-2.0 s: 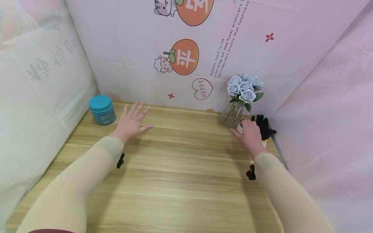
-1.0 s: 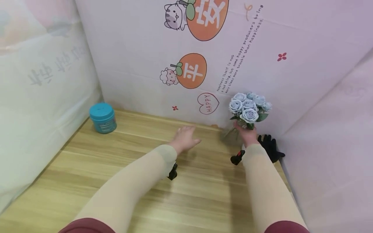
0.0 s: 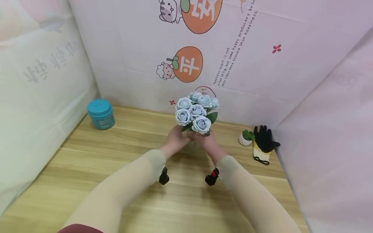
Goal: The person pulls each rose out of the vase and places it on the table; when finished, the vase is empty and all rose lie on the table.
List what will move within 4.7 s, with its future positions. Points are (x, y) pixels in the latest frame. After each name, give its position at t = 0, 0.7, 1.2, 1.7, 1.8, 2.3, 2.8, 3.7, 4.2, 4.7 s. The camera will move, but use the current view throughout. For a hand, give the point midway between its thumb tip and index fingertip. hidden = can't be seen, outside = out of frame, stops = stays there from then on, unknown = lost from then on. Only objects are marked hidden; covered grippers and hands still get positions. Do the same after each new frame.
pale blue rose: (183, 117) (182, 116) (183, 116) (183, 102) (182, 100) (173, 81) (127, 65) (132, 123) stops
left hand: (195, 130) (183, 120) (187, 123) (188, 111) (188, 109) (182, 92) (136, 83) (131, 132) (133, 126) (176, 115)
right hand: (194, 128) (196, 134) stops

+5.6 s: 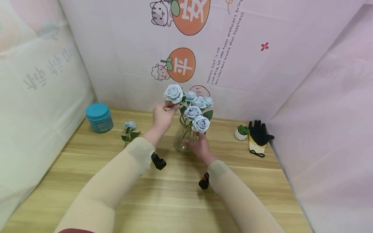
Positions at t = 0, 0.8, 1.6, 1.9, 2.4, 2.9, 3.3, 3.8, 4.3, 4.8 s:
pale blue rose: (174, 94) (112, 74) (146, 124) (148, 125) stops
pale blue rose: (200, 124) (200, 124) (200, 124) (200, 124) (200, 124) (200, 124) (202, 127) (205, 125) (199, 107) (151, 71)
left hand: (182, 105) (132, 89) (147, 134) (148, 136) (162, 124) (193, 125) (197, 129) (201, 127) (199, 117) (168, 92)

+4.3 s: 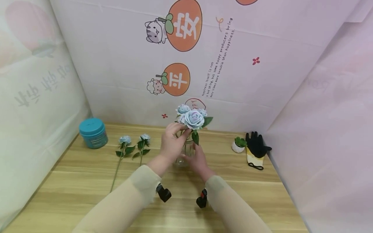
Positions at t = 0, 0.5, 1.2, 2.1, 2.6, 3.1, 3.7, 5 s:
pale blue rose: (194, 119) (144, 86) (157, 131) (159, 138) stops
pale blue rose: (195, 116) (195, 116) (195, 116) (195, 116) (195, 116) (195, 116) (195, 117) (208, 146)
left hand: (195, 129) (161, 105) (159, 142) (166, 143) (190, 142) stops
right hand: (189, 148) (190, 147) (190, 147) (190, 147) (190, 147) (203, 135) (194, 123) (211, 154)

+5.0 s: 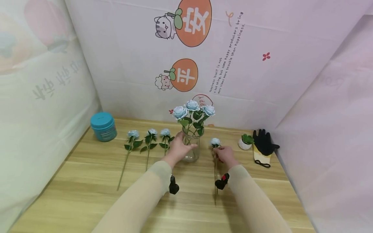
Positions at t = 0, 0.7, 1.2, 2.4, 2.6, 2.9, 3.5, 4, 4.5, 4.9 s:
pale blue rose: (209, 111) (209, 111) (205, 111) (259, 73) (284, 72) (264, 101) (232, 142) (232, 149) stops
right hand: (218, 151) (214, 127) (205, 123) (244, 87) (265, 85) (258, 110) (237, 152) (235, 144) (199, 121) (192, 120)

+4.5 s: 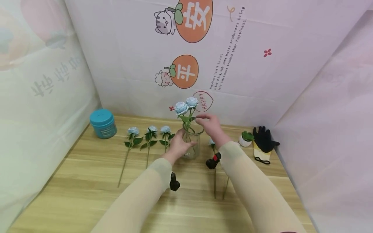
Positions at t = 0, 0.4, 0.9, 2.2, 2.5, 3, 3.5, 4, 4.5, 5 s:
pale blue rose: (192, 102) (193, 103) (201, 98) (258, 127) (253, 145) (247, 149) (247, 149) (247, 149) (247, 149) hidden
pale blue rose: (181, 108) (181, 108) (181, 108) (181, 108) (181, 108) (181, 108) (181, 108) (180, 109) (183, 116) (222, 77)
right hand: (200, 118) (193, 117) (200, 111) (258, 139) (255, 157) (254, 161) (229, 124) (190, 126) (189, 128) (213, 93)

